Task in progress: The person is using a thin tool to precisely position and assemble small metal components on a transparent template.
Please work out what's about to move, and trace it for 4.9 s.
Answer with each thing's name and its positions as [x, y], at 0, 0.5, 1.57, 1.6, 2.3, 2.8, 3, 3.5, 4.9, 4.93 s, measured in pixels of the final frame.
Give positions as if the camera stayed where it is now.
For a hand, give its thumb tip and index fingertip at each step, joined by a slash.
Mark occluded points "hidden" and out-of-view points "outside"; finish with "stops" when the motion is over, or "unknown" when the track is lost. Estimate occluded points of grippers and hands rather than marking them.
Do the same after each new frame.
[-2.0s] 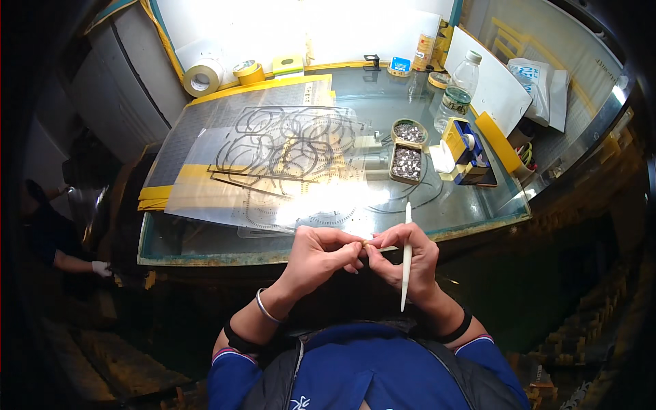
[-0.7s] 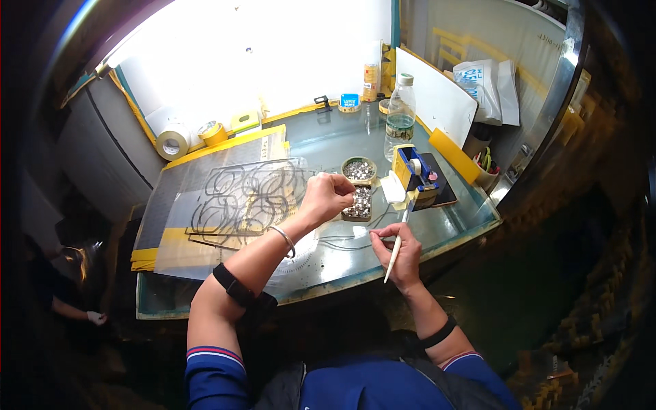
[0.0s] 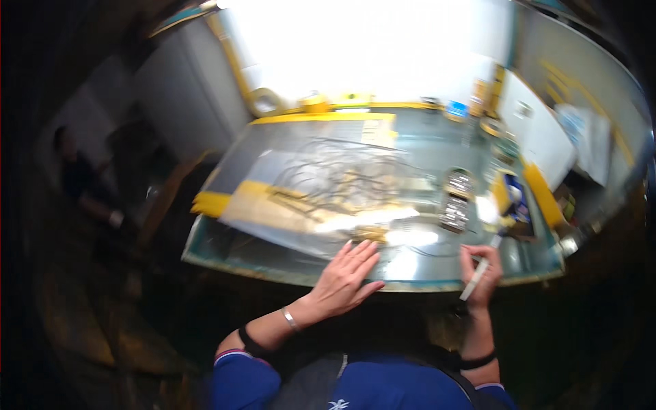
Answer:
white-handled craft knife: [480, 271] [565, 306] [552, 308] [551, 304] [546, 294] [439, 282] [439, 291] [444, 299] [436, 307] [436, 307]
left hand: [380, 283]/[380, 253] [388, 272]/[386, 246] [361, 268]/[364, 248] [362, 269]/[364, 249] [386, 278]/[384, 253] [379, 284]/[378, 268] [376, 286]/[377, 273] [392, 296]/[396, 276] [391, 296]/[396, 283] [392, 296]/[396, 282]
right hand: [464, 249]/[470, 251] [565, 277]/[567, 281] [552, 289]/[555, 293] [549, 287]/[553, 291] [553, 271]/[547, 259] [425, 270]/[425, 263] [420, 277]/[423, 271] [424, 289]/[426, 285] [418, 290]/[418, 288] [418, 289]/[418, 287]

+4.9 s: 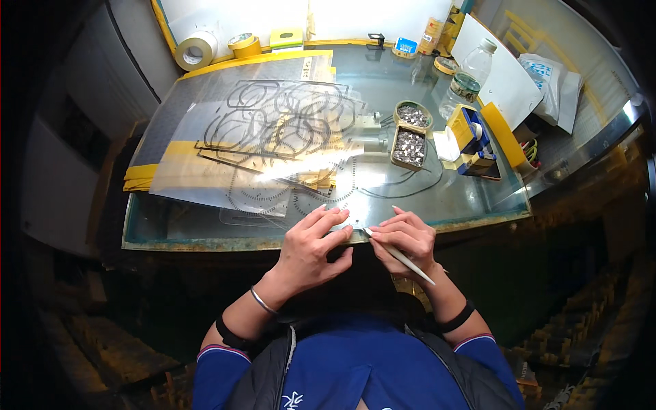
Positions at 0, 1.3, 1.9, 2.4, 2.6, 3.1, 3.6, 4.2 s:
white-handled craft knife: [399, 255] [399, 223] [398, 223] [398, 227] [391, 238] [379, 229] [382, 226] [393, 220]
transparent template with dotted circles: [292, 190] [288, 184] [286, 180] [281, 183] [297, 186] [291, 192] stops
left hand: [346, 248]/[349, 232] [357, 227]/[359, 214] [359, 220]/[359, 212] [358, 234]/[356, 226] [356, 235]/[353, 227] [351, 234]/[352, 227] stops
right hand: [375, 237]/[375, 235] [370, 226]/[373, 205] [369, 221]/[373, 205] [368, 220]/[370, 211] [369, 221]/[369, 216] [365, 221]/[367, 216] [366, 216]/[373, 212] [378, 208]/[387, 210]

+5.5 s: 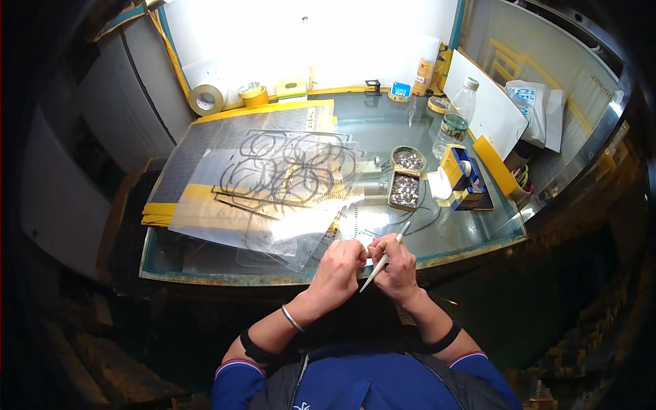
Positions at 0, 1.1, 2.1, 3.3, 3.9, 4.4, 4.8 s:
white-handled craft knife: [384, 258] [432, 229] [490, 258] [464, 261] [393, 254] [396, 261] [413, 240]
transparent template with dotted circles: [302, 231] [334, 237] [334, 237] [307, 236] [301, 238] [313, 232] [295, 206]
small metal piece: [367, 253] [411, 177] hidden hidden hidden hidden hidden
left hand: [356, 263]/[359, 258] [407, 178]/[405, 171] [264, 253]/[246, 228] [279, 254]/[267, 233] [342, 310]/[343, 300] [279, 260]/[281, 249] [220, 245]/[223, 234]
right hand: [373, 254]/[380, 251] [416, 216]/[422, 219] [486, 238]/[490, 241] [451, 239]/[455, 238] [366, 245]/[370, 242] [367, 248]/[370, 246] [392, 223]/[395, 218]

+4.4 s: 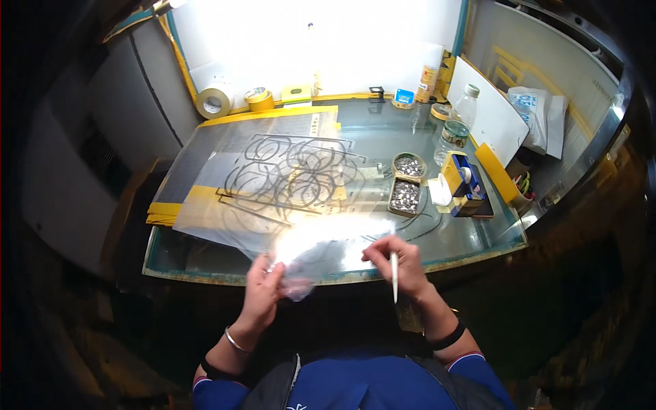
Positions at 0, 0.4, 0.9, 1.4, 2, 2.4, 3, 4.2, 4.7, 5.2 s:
white-handled craft knife: [394, 266] [412, 246] [409, 253] [416, 256] [396, 285] stops
transparent template with dotted circles: [313, 236] [295, 210] [304, 222] [300, 235] stops
left hand: [279, 262]/[281, 252] [222, 246]/[225, 236] [224, 232]/[226, 223] [346, 297]/[349, 276] [337, 289]/[339, 266] stops
right hand: [366, 253]/[368, 251] [391, 229]/[395, 224] [382, 244]/[385, 239] [400, 237]/[395, 225] [371, 276]/[371, 270] [370, 280]/[369, 274] stops

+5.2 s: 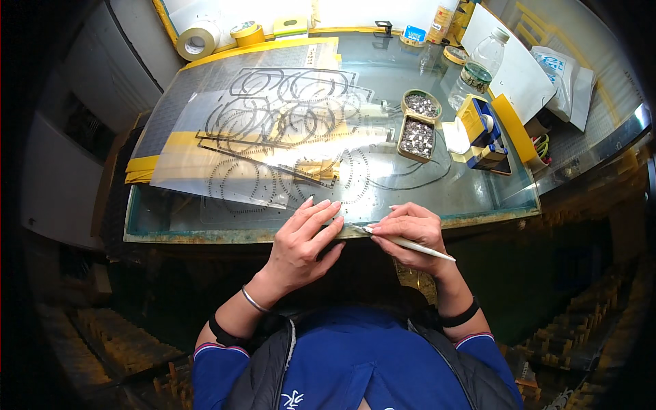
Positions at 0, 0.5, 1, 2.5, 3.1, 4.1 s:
white-handled craft knife: [408, 243] [407, 244] [399, 252] [380, 222] [403, 234] [412, 229]
right hand: [375, 236]/[375, 230] [375, 235]/[375, 229] [373, 238]/[372, 234] [363, 209]/[363, 203] [359, 214]/[362, 201] [369, 212]/[385, 197]

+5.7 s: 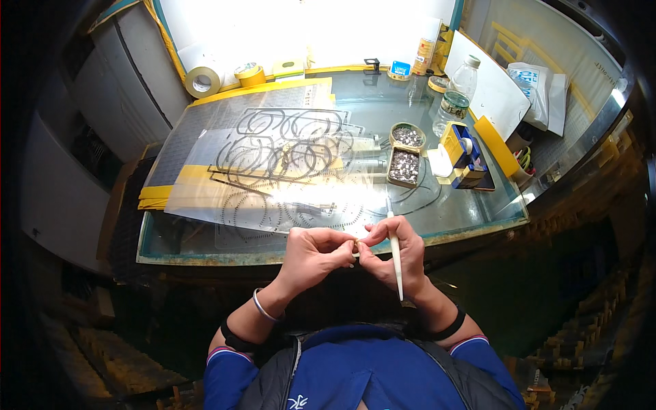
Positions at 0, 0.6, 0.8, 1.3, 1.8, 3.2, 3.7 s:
white-handled craft knife: [395, 252] [440, 223] [437, 222] [435, 224] [521, 263] [398, 271] [387, 278]
transparent template with dotted circles: [297, 209] [297, 209] [297, 209] [297, 209] [297, 209] [285, 213] [283, 215]
small metal piece: [356, 245] [377, 183] [395, 167] [400, 160] hidden hidden hidden
left hand: [350, 243]/[355, 240] [379, 182]/[376, 184] [395, 168]/[391, 168] [390, 165]/[394, 160] [299, 236]/[294, 212] [349, 266]/[349, 238] [346, 265]/[350, 243]
right hand: [359, 245]/[373, 234] [418, 203]/[432, 201] [415, 204]/[429, 202] [414, 206]/[427, 203] [517, 241]/[522, 247] [373, 258]/[371, 252] [370, 261]/[367, 255]

